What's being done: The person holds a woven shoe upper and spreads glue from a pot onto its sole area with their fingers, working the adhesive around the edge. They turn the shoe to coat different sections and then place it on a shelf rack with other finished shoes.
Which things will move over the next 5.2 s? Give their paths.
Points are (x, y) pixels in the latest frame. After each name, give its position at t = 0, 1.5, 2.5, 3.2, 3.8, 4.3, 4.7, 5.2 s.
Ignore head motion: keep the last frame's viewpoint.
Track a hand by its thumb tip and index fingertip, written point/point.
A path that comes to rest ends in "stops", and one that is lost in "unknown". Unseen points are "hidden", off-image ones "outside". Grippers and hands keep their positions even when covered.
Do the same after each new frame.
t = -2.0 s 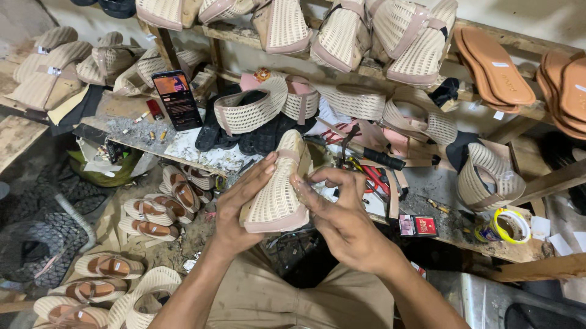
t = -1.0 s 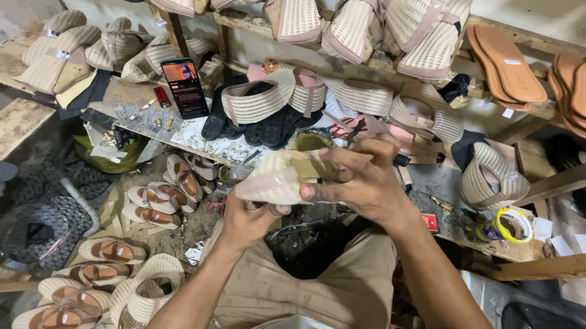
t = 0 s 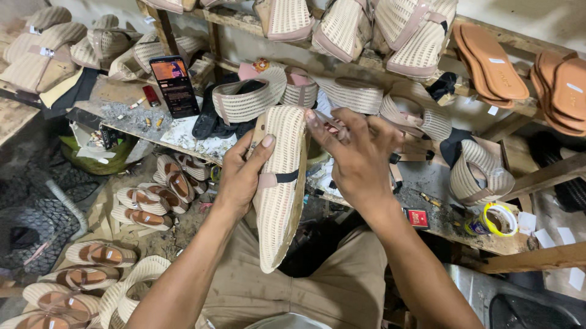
cream woven wedge shoe with pink strap: (279, 183) (261, 184) (271, 183) (263, 175) (280, 177) (277, 171) (278, 185) (264, 166)
left hand: (271, 142)/(279, 132) (249, 152)/(260, 137) (262, 161)/(254, 135) (244, 153)/(266, 149) (269, 158)/(264, 138) (272, 156)/(260, 130) (272, 159)/(274, 141) (245, 144)/(274, 143)
right hand: (342, 140)/(309, 121) (322, 152)/(323, 151) (317, 179)/(293, 167) (303, 157)/(310, 144) (320, 178)/(298, 157) (321, 183)/(297, 168) (336, 164)/(312, 136) (311, 174)/(293, 154)

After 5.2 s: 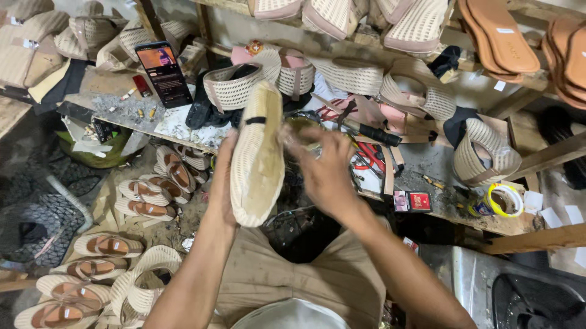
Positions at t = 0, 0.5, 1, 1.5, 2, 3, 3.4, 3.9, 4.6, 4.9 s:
cream woven wedge shoe with pink strap: (256, 155) (255, 144) (274, 142) (272, 138) (277, 164) (251, 149) (262, 145) (261, 148) (252, 121) (225, 132)
left hand: (235, 134)/(267, 131) (239, 133)/(233, 114) (261, 132)/(250, 106) (255, 127)/(245, 104) (264, 138)/(271, 121) (235, 130)/(241, 125) (248, 129)/(239, 123) (247, 132)/(236, 123) (256, 154)/(230, 126) (254, 170)/(242, 152)
right hand: (306, 162)/(287, 141) (314, 138)/(309, 140) (316, 158)/(292, 140) (293, 196)/(274, 190) (339, 134)/(309, 113) (307, 134)/(304, 140) (303, 165)/(269, 151) (295, 172)/(266, 163) (250, 137)/(284, 90) (222, 153)/(246, 70)

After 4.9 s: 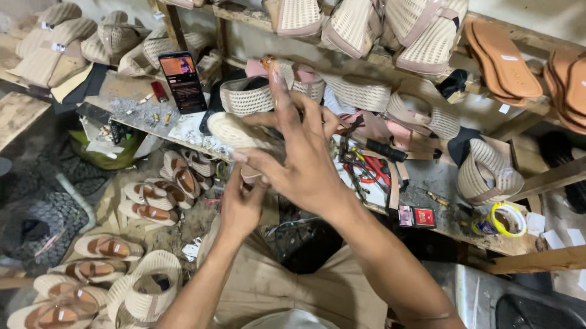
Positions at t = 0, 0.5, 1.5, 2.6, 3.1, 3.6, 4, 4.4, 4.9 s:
cream woven wedge shoe with pink strap: (245, 137) (237, 154) (291, 168) (291, 172) (282, 162) (264, 146) (272, 170) (282, 180) (278, 183)
left hand: (267, 177)/(255, 158) (262, 177)/(233, 150) (283, 175)/(285, 149) (288, 184)/(279, 145) (285, 183)/(264, 133) (276, 160)/(235, 113) (263, 149)/(264, 123) (278, 152)/(286, 133) (275, 145)/(290, 139)
right hand: (245, 156)/(277, 80) (308, 155)/(315, 143) (326, 192)/(305, 163) (321, 171)/(291, 166) (323, 174)/(291, 176) (310, 155)/(310, 139) (328, 134)/(320, 137) (327, 160)/(313, 121) (316, 163)/(298, 152)

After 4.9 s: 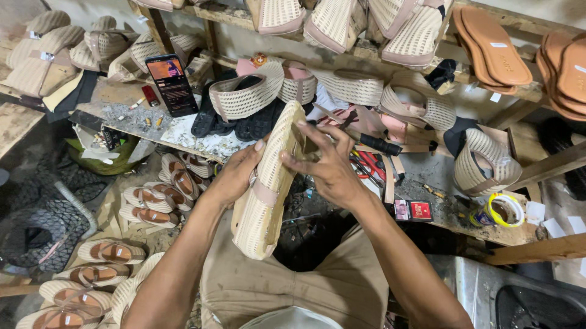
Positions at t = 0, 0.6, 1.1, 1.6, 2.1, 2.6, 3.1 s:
cream woven wedge shoe with pink strap: (268, 183) (269, 188) (258, 172) (281, 163) (266, 173) (268, 153) (288, 111)
left hand: (263, 145)/(280, 138) (259, 151)/(280, 158) (242, 137)/(273, 136) (282, 161)/(272, 120) (241, 141)/(262, 136) (239, 144)/(259, 125) (277, 204)/(281, 173)
right hand: (305, 161)/(285, 152) (328, 159)/(303, 131) (306, 186)/(261, 185) (300, 188)/(293, 176) (312, 180)/(275, 172) (295, 200)/(284, 176) (304, 179)/(366, 139)

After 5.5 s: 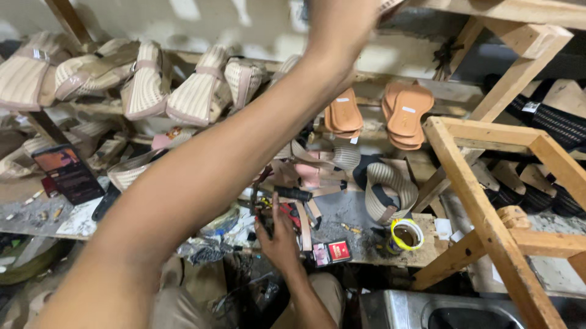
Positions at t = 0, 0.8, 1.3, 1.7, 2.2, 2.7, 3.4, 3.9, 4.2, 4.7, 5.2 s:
cream woven wedge shoe with pink strap: (388, 6) (173, 299) (114, 299) (131, 278) (153, 278) (144, 269) (136, 277) (129, 263) (128, 263) (139, 241) (131, 233)
left hand: outside (147, 308)/(175, 286) (70, 295)/(110, 272) (106, 264)/(134, 245) (139, 257)/(158, 237) (132, 248)/(149, 229) (125, 256)/(141, 232) (100, 250)/(131, 236) (98, 257)/(121, 236) (122, 238)/(125, 217) (122, 233)/(116, 210)
right hand: (255, 224)/(277, 191) (211, 193)/(219, 171) (187, 221)/(197, 205) (203, 209)/(199, 216) (206, 234)/(168, 217) (206, 248)/(166, 253) (198, 235)/(157, 238) (183, 239)/(171, 230) (197, 213)/(208, 202) (184, 266)/(153, 245) (191, 255)/(148, 249)

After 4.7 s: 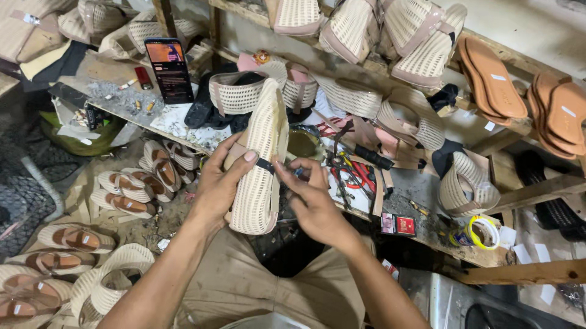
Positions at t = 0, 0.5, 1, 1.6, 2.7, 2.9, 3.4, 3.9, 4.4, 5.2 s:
cream woven wedge shoe with pink strap: (260, 163) (259, 153) (266, 179) (244, 158) (207, 171) (254, 172) (287, 179) (287, 179) (272, 174) (250, 163)
left hand: (252, 155)/(247, 134) (258, 152)/(245, 126) (257, 162)/(266, 149) (244, 189)/(247, 169) (207, 190)/(192, 166) (248, 194)/(237, 161) (289, 209)/(281, 172) (290, 210)/(281, 173) (284, 211)/(268, 169) (244, 182)/(228, 144)
right hand: (294, 198)/(278, 171) (304, 191)/(278, 174) (314, 172)/(285, 153) (243, 178)/(288, 117) (305, 153)/(312, 156) (319, 170)/(304, 157) (326, 202)/(308, 171) (323, 207)/(302, 189) (321, 206)/(299, 197) (310, 191)/(288, 185)

